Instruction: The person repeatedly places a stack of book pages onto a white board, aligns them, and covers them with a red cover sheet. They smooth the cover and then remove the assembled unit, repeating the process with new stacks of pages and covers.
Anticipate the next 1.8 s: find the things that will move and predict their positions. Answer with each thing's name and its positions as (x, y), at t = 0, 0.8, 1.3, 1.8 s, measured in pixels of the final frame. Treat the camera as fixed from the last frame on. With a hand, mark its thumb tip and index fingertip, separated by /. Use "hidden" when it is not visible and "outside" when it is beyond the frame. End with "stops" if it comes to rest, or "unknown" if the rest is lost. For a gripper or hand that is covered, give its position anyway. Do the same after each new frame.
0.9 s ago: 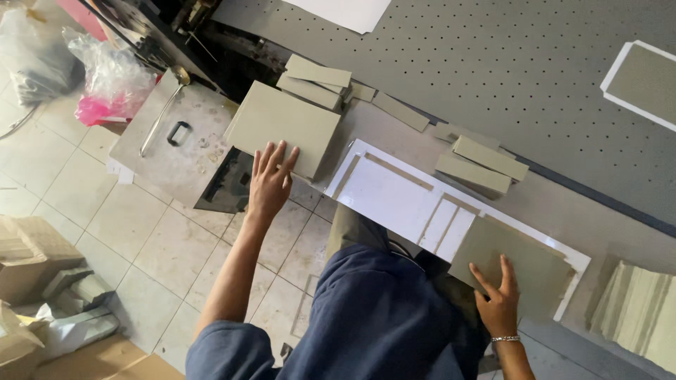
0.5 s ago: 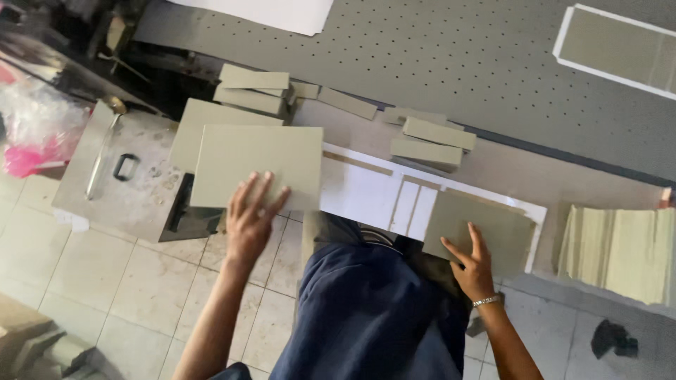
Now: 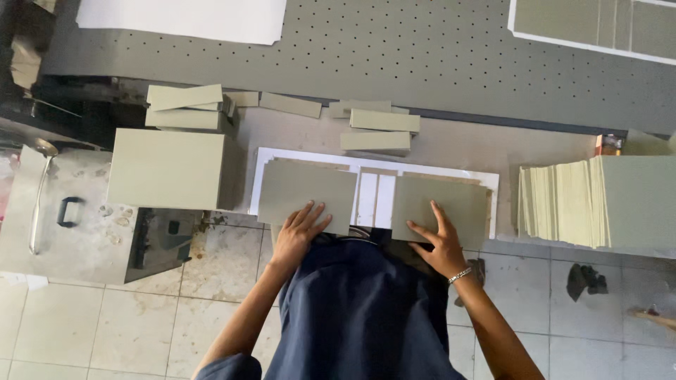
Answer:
left hand: (314, 228)/(331, 216) (320, 231)/(335, 216) (353, 173)/(352, 159) (345, 155)/(348, 139)
right hand: (413, 241)/(407, 222) (404, 220)/(417, 195) (417, 182)/(419, 171) (398, 134)/(396, 119)

